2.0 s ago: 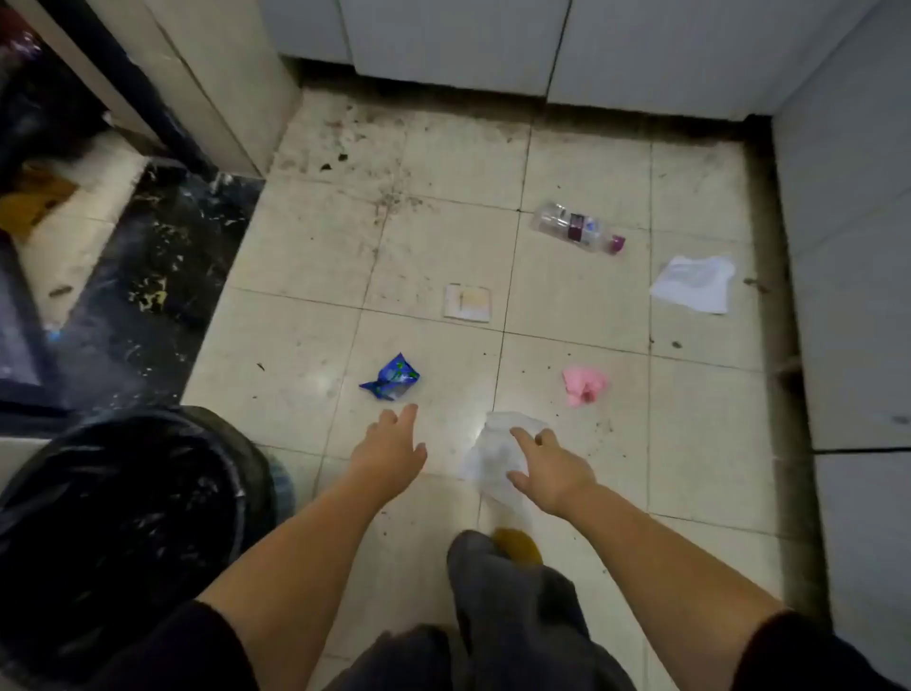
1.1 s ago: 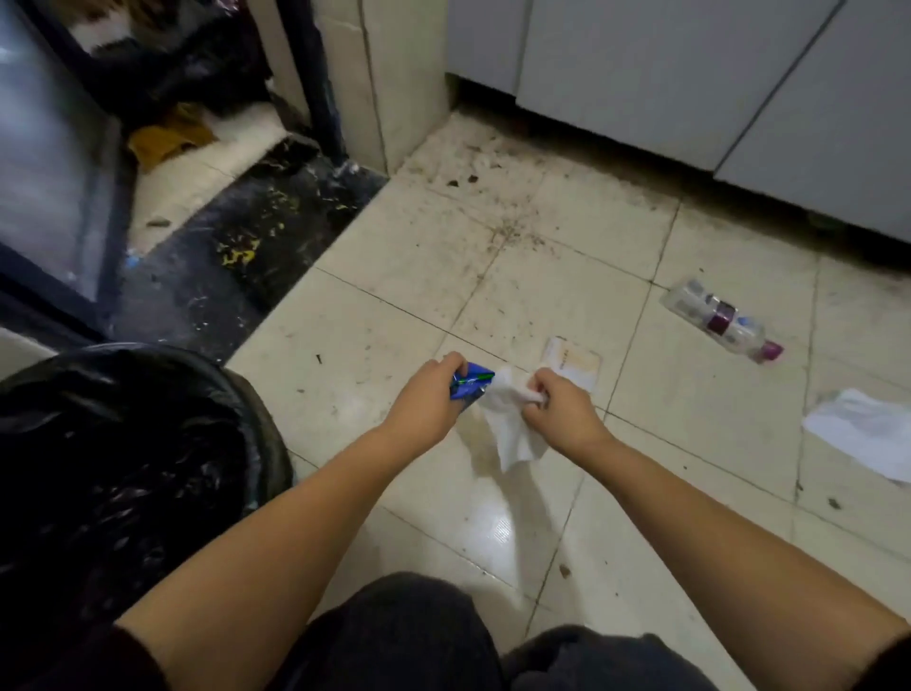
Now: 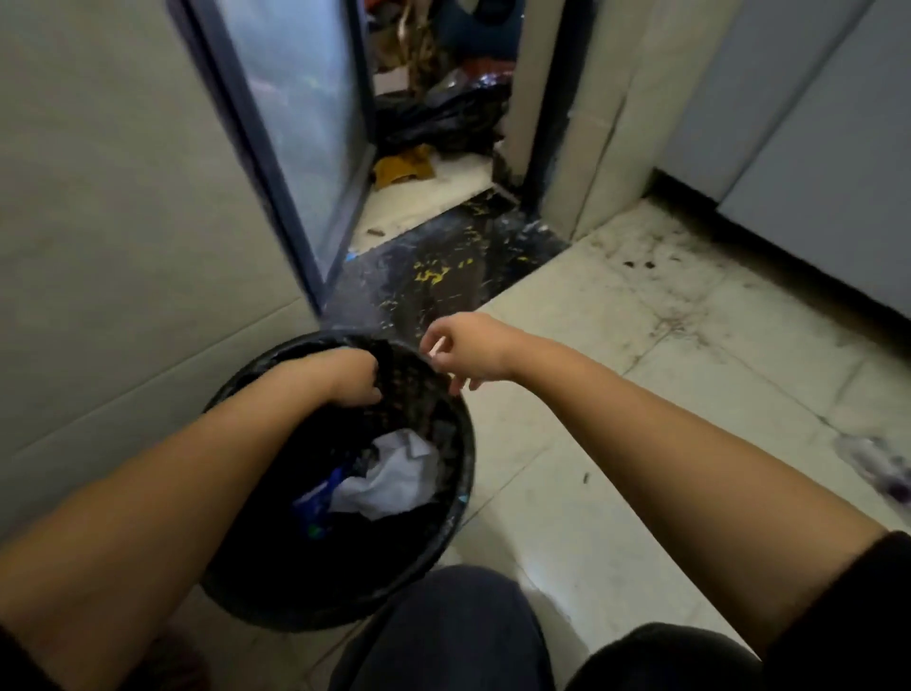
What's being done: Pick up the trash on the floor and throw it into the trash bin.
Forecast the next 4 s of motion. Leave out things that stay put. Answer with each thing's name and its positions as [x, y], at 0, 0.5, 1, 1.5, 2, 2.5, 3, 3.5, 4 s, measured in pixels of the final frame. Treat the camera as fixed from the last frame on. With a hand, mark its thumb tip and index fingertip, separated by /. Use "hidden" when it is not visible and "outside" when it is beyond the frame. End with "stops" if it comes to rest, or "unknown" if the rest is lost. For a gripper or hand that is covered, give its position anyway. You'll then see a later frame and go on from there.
small flat white and beige packet: [726, 474] [726, 474] [739, 481] [701, 490] [471, 318] [362, 497] [337, 503] stops
crumpled pink paper: outside outside [837, 679] [793, 583] [535, 321] [401, 478] [415, 481] stops
clear bottle with purple cap: [880, 467] [880, 467] [880, 467] [880, 467] [880, 467] [880, 467] [880, 467] [880, 467] [895, 489]
left hand: [380, 394]/[364, 389] [760, 419]/[757, 397] [717, 495]/[745, 459] [682, 473]/[683, 470] [454, 318]/[445, 329] [351, 505]/[346, 472] [430, 341]/[427, 327] [848, 448]/[843, 431] outside
right hand: [446, 356]/[426, 356] outside/[885, 500] [832, 675]/[830, 659] [802, 588]/[797, 595] [524, 321]/[522, 323] [405, 488]/[397, 467] [493, 350]/[487, 340] outside outside

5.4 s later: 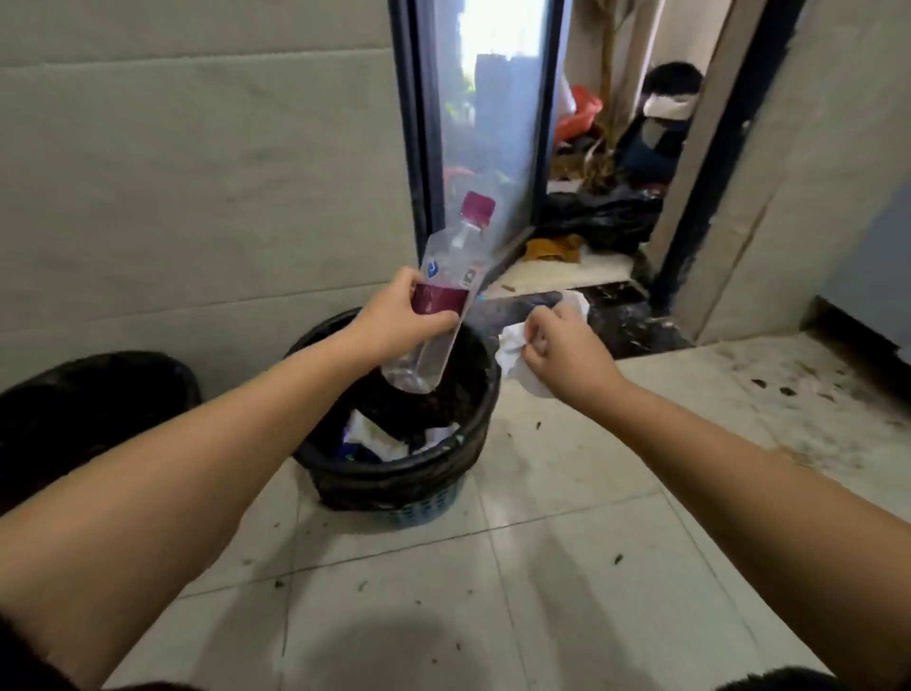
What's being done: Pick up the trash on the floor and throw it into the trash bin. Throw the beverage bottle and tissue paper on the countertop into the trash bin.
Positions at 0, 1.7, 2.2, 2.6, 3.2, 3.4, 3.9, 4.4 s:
clear bottle with purple cap: [440, 296] [221, 468] [188, 481] stops
white paper tissue: [532, 346] [400, 434] stops
left hand: [459, 319]/[437, 295] [213, 488]/[204, 474] [228, 354]/[227, 360] [429, 340]/[435, 347] [494, 155]/[420, 268] unknown
right hand: [528, 344]/[532, 339] [236, 429]/[234, 443] [269, 397]/[247, 366] [493, 354]/[479, 340] outside/[835, 288] unknown

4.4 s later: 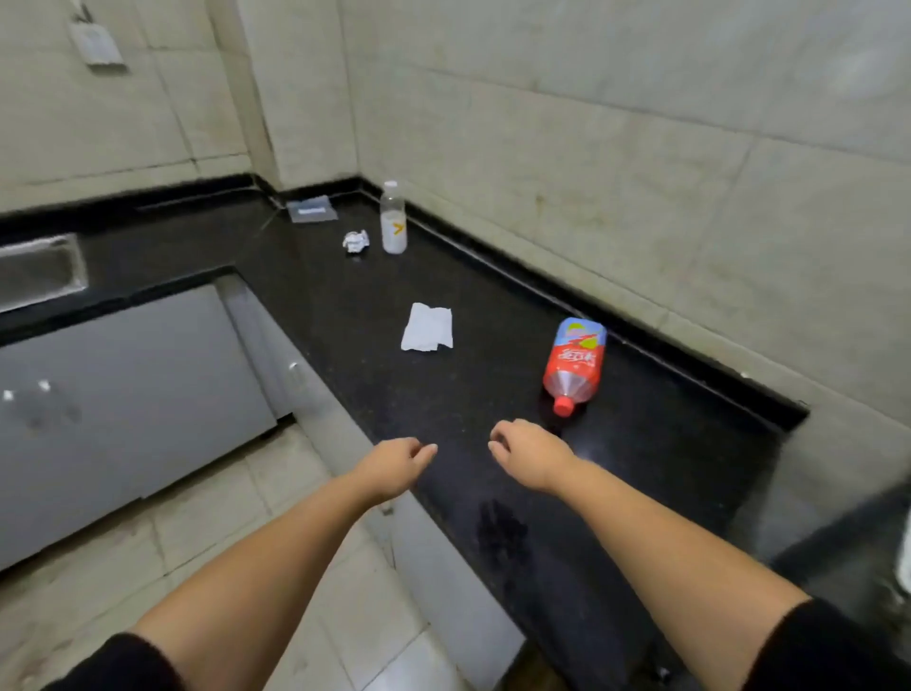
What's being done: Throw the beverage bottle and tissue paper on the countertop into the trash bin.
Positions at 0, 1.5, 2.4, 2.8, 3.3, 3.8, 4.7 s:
white paper napkin: [427, 328] [400, 382] hidden hidden outside outside outside
red and blue beverage bottle: [574, 365] [476, 359] outside outside outside outside outside
left hand: [436, 443]/[420, 472] [398, 400]/[405, 400] outside unknown
right hand: [492, 440]/[495, 438] [489, 408]/[528, 368] outside outside outside outside outside

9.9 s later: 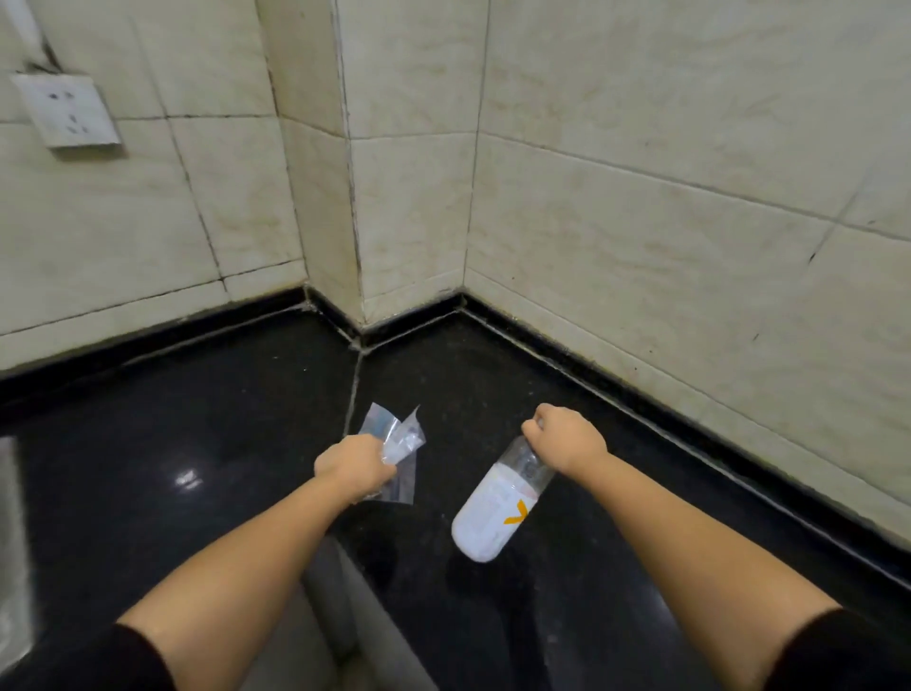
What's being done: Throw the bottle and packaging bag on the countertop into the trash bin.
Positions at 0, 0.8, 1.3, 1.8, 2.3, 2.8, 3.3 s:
white bottle with orange mark: [501, 503] outside hidden hidden hidden hidden hidden
right hand: [531, 421]/[538, 435] outside unknown

